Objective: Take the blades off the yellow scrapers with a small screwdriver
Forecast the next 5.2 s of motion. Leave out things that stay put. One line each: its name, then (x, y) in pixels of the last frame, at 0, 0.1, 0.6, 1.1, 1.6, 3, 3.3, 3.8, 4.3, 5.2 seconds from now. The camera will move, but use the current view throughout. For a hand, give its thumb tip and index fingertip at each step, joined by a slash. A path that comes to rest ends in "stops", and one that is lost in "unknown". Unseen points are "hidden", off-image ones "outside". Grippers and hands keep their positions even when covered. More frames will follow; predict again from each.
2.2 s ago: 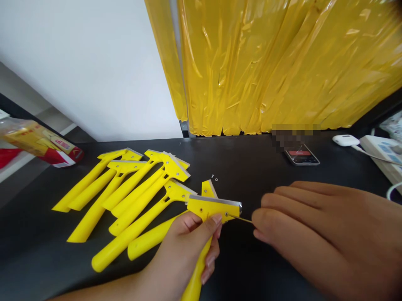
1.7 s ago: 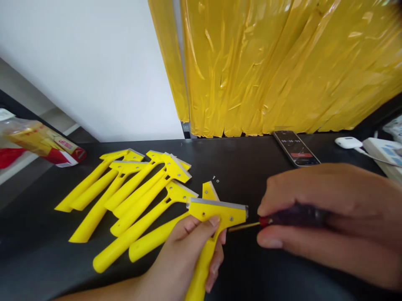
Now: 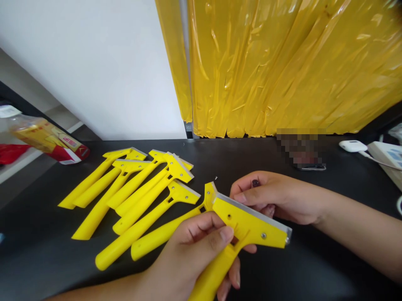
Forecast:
yellow scraper with metal blade: (235, 243) (234, 241) (240, 249) (234, 242) (238, 255) (238, 250) (235, 244) (235, 242) (235, 241) (237, 246)
small red-handled screwdriver: (256, 185) (258, 184) (260, 192) (256, 194) (247, 165) (240, 161) (248, 158) (265, 181) (263, 181) (282, 217)
tiny silver screw: (215, 179) (215, 179) (215, 179) (215, 179) (215, 179) (218, 179) (223, 177) (233, 217) (231, 216) (234, 221)
left hand: (234, 223)/(241, 239) (233, 224)/(239, 240) (243, 233)/(245, 246) (234, 220)/(236, 227) (241, 231)/(237, 239) (240, 227)/(239, 239) (232, 217)/(233, 232) (230, 214)/(232, 228) (229, 214)/(232, 228) (235, 220)/(237, 235)
right hand: (232, 201)/(241, 211) (234, 195)/(244, 211) (237, 217)/(247, 220) (229, 219)/(240, 217) (249, 138)/(247, 155) (240, 147)/(237, 154) (249, 137)/(249, 155) (266, 145)/(268, 174) (261, 149)/(265, 177) (282, 210)/(287, 226)

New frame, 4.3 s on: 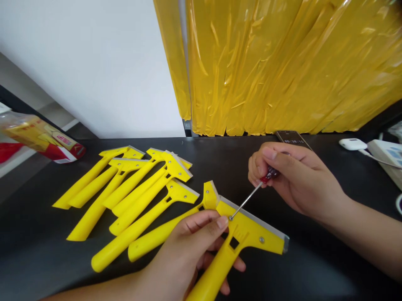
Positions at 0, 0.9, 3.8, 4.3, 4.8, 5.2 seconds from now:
yellow scraper with metal blade: (234, 242) (237, 248) (241, 255) (241, 259) (242, 256) (238, 252)
small red-handled screwdriver: (264, 181) (286, 220) hidden (288, 277) (292, 272) (296, 267)
tiny silver screw: (231, 218) (234, 224) hidden (241, 236) (239, 234) (237, 231)
left hand: (229, 214)/(231, 228) (235, 220)/(236, 236) (245, 232)/(241, 245) (247, 232)/(239, 246) (243, 229)/(245, 244) (240, 231)/(241, 239)
right hand: (262, 148)/(266, 177) (285, 213)/(290, 229) unknown

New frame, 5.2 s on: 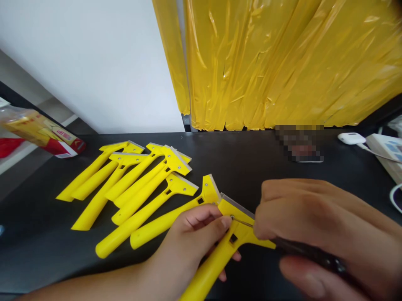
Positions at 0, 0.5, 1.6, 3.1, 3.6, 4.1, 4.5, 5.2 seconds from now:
yellow scraper with metal blade: (234, 239) (232, 238) (233, 238) (233, 238) (231, 227) (212, 211) (203, 200) (222, 211)
small red-handled screwdriver: (283, 243) (268, 224) (270, 243) hidden hidden hidden (257, 185) (270, 173)
tiny silver screw: (232, 217) (232, 217) (232, 218) hidden hidden hidden (202, 175) hidden
left hand: (236, 219)/(237, 228) (232, 217)/(233, 226) (234, 216)/(237, 224) (234, 215)/(237, 226) (234, 214)/(234, 218) (219, 205)/(217, 199) (211, 194)/(205, 183) (231, 210)/(227, 206)

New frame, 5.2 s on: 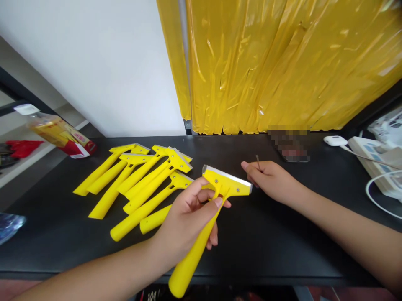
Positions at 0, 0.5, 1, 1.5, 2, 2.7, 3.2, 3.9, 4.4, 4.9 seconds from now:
yellow scraper with metal blade: (219, 201) (235, 172) (237, 146) (228, 154) (225, 154) (225, 154) (230, 153) (221, 182) stops
small red-handled screwdriver: (259, 169) (283, 152) (278, 148) (264, 153) (264, 152) (255, 163) (269, 142) hidden hidden (265, 164)
yellow scraper with metal blade: (162, 217) (162, 217) (162, 217) (162, 217) (190, 194) (171, 173) stops
left hand: (224, 195)/(222, 194) (230, 198)/(231, 187) (251, 233)/(247, 257) (238, 234)/(242, 226) (200, 193)/(205, 174) (182, 170)/(182, 149) (227, 158)/(223, 158) (228, 177)/(223, 189) (227, 176)/(226, 181) (225, 176)/(222, 189)
right hand: (238, 167)/(257, 180) (255, 154)/(264, 169) (256, 147)/(257, 157) (246, 158)/(243, 161) (251, 156)/(250, 151) (253, 162)/(242, 155) (265, 143)/(266, 140) unknown

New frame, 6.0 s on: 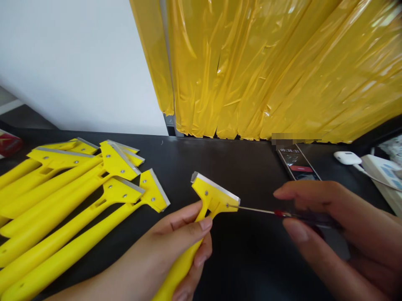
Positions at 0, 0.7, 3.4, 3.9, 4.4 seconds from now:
yellow scraper with metal blade: (206, 217) (206, 217) (220, 234) (222, 240) (222, 240)
small red-handled screwdriver: (286, 214) (284, 217) (287, 231) (268, 222) (271, 220)
left hand: (211, 217)/(203, 252) (211, 216)/(203, 249) (229, 234)/(219, 261) (229, 243)/(225, 268) (233, 240)/(223, 261)

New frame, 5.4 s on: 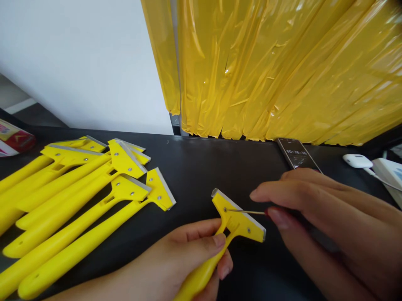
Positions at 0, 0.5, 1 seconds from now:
yellow scraper with metal blade: (224, 235) (224, 235) (219, 223)
small red-handled screwdriver: (271, 214) (271, 211) (319, 189)
left hand: (227, 231)/(224, 258) (227, 231)/(223, 254) (220, 223)/(223, 256)
right hand: (277, 215)/(257, 204) (276, 216)/(260, 207) (324, 173)/(310, 188)

